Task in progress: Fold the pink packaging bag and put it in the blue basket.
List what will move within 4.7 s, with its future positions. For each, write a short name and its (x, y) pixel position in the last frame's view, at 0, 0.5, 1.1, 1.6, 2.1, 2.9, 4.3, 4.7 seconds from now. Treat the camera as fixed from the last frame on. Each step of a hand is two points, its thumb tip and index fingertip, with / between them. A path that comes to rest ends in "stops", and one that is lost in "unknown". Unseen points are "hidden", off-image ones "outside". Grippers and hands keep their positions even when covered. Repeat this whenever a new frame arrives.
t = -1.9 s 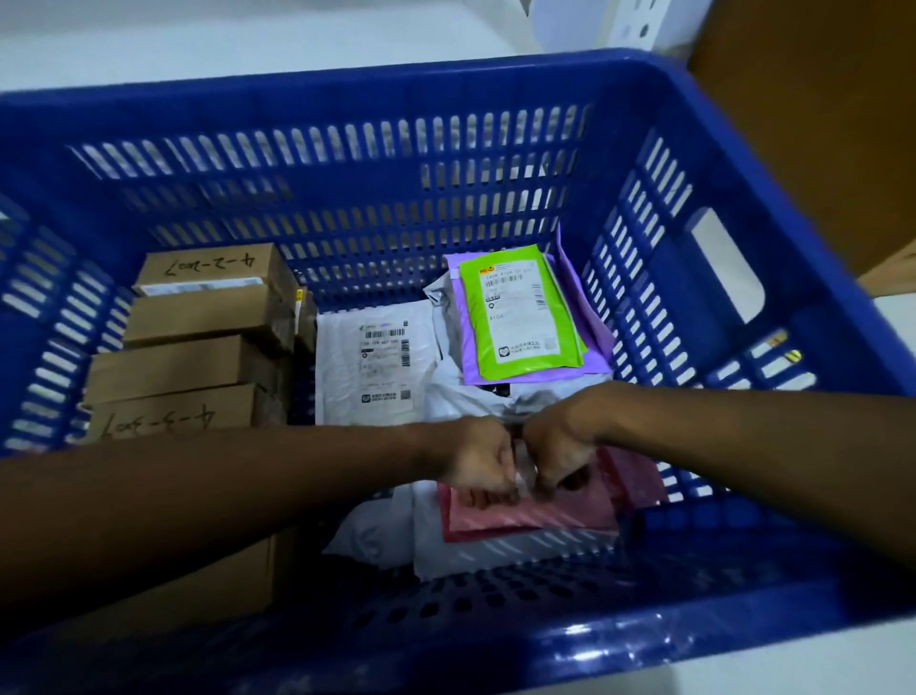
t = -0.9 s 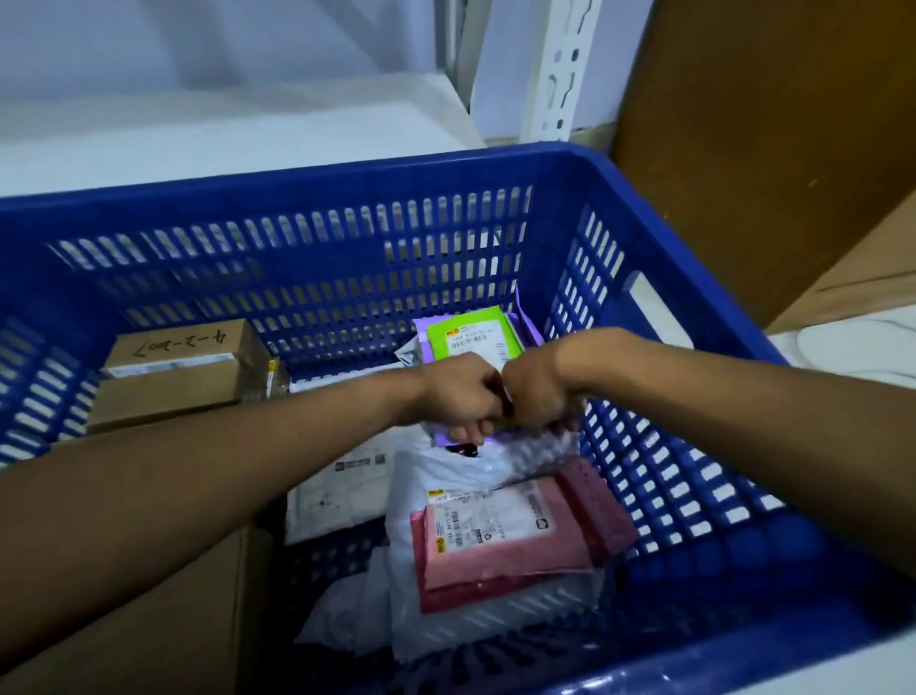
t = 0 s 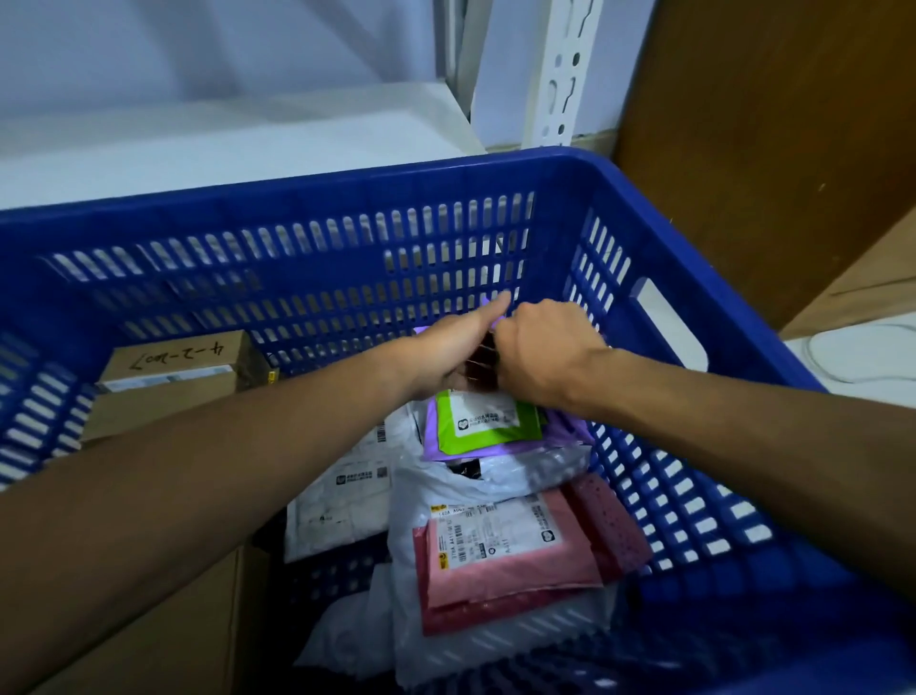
purple mailer bag with white label: (517, 350) (504, 350) (480, 333) (475, 421) (503, 550) (524, 582) (527, 597) (524, 573)
left hand: (512, 298)/(515, 347) (477, 336)/(495, 338) (455, 302)/(474, 309) (450, 362)/(454, 371) (501, 457)/(495, 463) (532, 594)/(517, 545) (537, 621)/(525, 541) (525, 613)/(486, 581)
right hand: (504, 347)/(505, 324) (519, 298)/(540, 331) (517, 281)/(516, 310) (519, 387)/(528, 397) (570, 536)/(607, 541) (561, 602)/(571, 598) unknown

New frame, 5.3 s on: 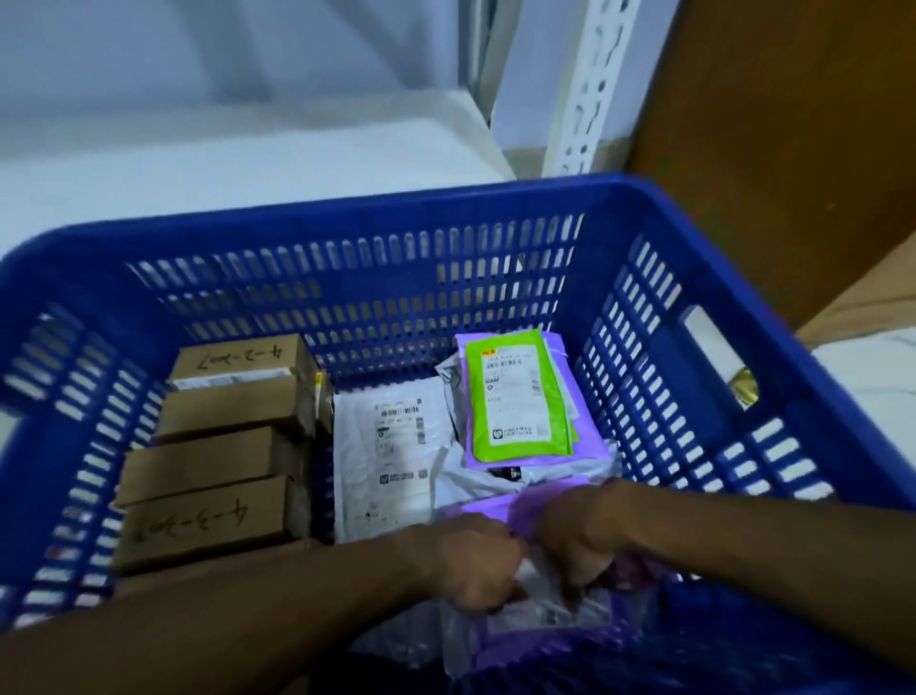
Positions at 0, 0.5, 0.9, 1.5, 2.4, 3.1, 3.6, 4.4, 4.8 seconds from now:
purple mailer bag with white label: (537, 580) (539, 556) (539, 556) hidden hidden hidden hidden hidden hidden
left hand: (526, 584)/(502, 556) (476, 416)/(446, 422) (375, 15)/(366, 65) unknown
right hand: (566, 575)/(566, 557) (490, 443)/(522, 463) (413, 85)/(437, 133) unknown

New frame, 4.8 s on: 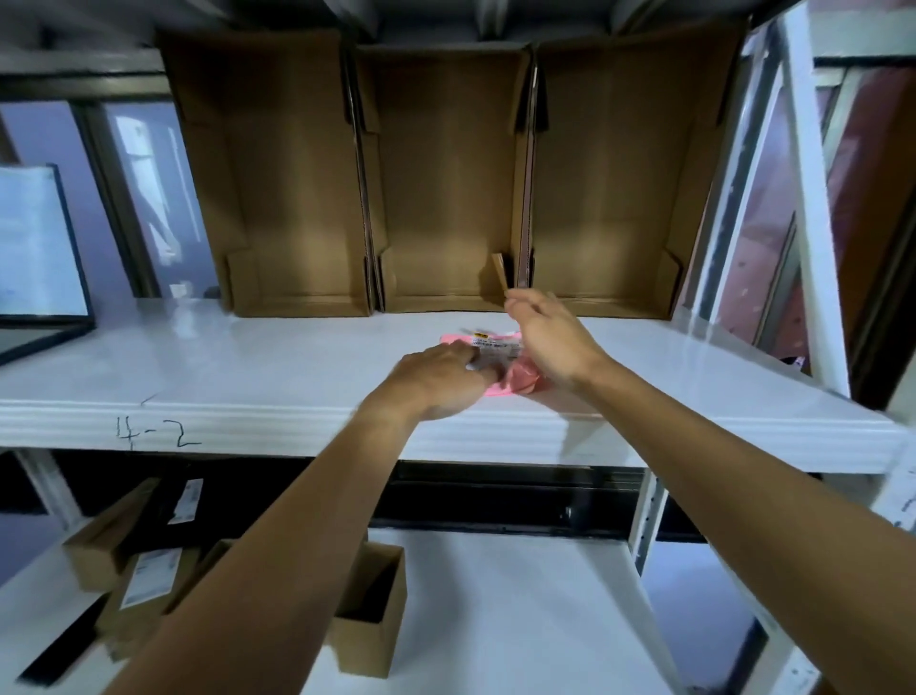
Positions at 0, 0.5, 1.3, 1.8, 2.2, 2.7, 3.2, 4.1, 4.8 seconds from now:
left hand: (502, 363)/(482, 350) (501, 370)/(488, 341) (504, 356)/(458, 342) (500, 363)/(490, 345) (516, 367)/(498, 363) (501, 372)/(499, 349) (479, 360)/(461, 343) (495, 361)/(488, 342) (473, 339)/(443, 357)
right hand: (510, 297)/(498, 294) (493, 361)/(463, 366) (493, 342)/(500, 371) (506, 343)/(492, 357) (506, 354)/(499, 360) (507, 367)/(492, 353) (497, 365)/(514, 353) (499, 349)/(486, 360) (497, 350)/(504, 365)

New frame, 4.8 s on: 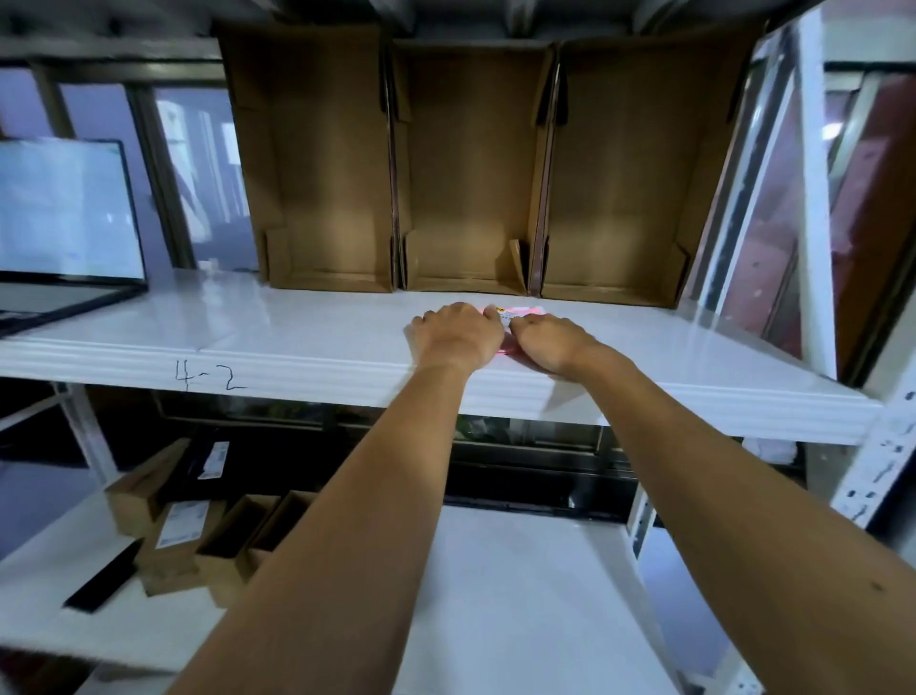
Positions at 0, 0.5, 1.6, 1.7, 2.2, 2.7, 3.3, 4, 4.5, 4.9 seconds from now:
pink packaging bag with white label: (511, 327) (518, 326) (563, 359) (564, 386) (601, 529) (611, 683) outside outside outside outside
left hand: (490, 310)/(462, 328) (503, 328)/(474, 304) (536, 385)/(526, 434) (541, 417)/(551, 424) (556, 557)/(568, 552) outside outside outside outside outside
right hand: (511, 321)/(517, 337) (506, 332)/(534, 315) (590, 395)/(591, 368) (594, 424)/(592, 398) (618, 603)/(609, 575) outside outside outside outside outside

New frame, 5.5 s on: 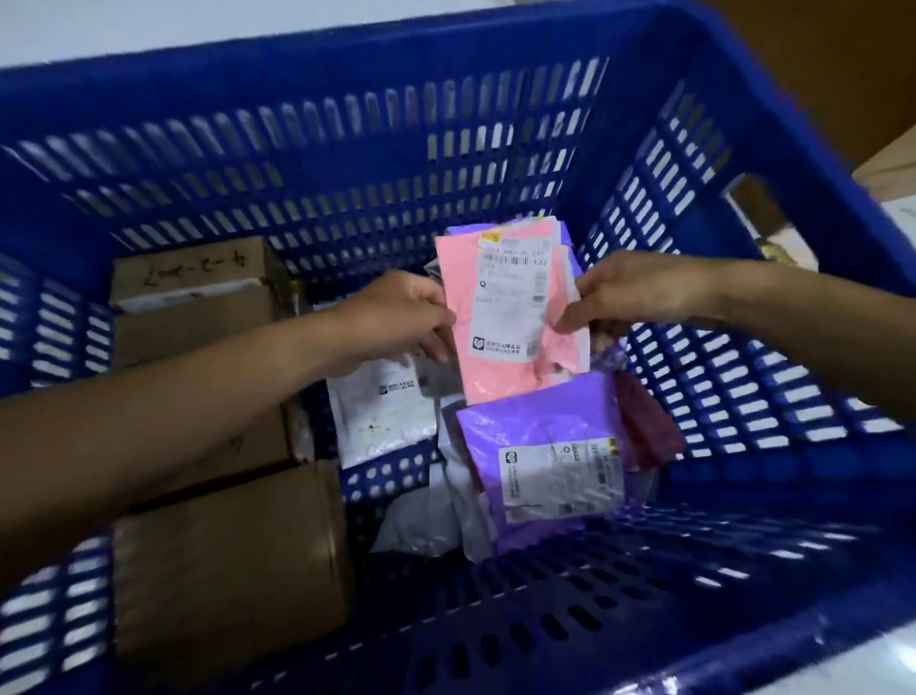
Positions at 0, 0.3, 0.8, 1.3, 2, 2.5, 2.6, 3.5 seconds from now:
pink packaging bag with white label: (511, 308) (515, 363) (537, 417) (532, 304) (529, 276) (516, 294) (517, 287) (507, 283)
left hand: (454, 321)/(457, 332) (464, 376)/(465, 389) (480, 462)/(488, 463) (455, 306)/(458, 320) (518, 281)/(511, 223) (528, 288)/(524, 239) (530, 284)/(532, 234) (516, 273)/(504, 221)
right hand: (555, 332)/(573, 348) (579, 366)/(580, 365) (562, 352)/(574, 356) (588, 281)/(599, 293) (589, 280)/(598, 303) (530, 273)/(521, 239) (523, 268)/(515, 235) (520, 262)/(522, 221)

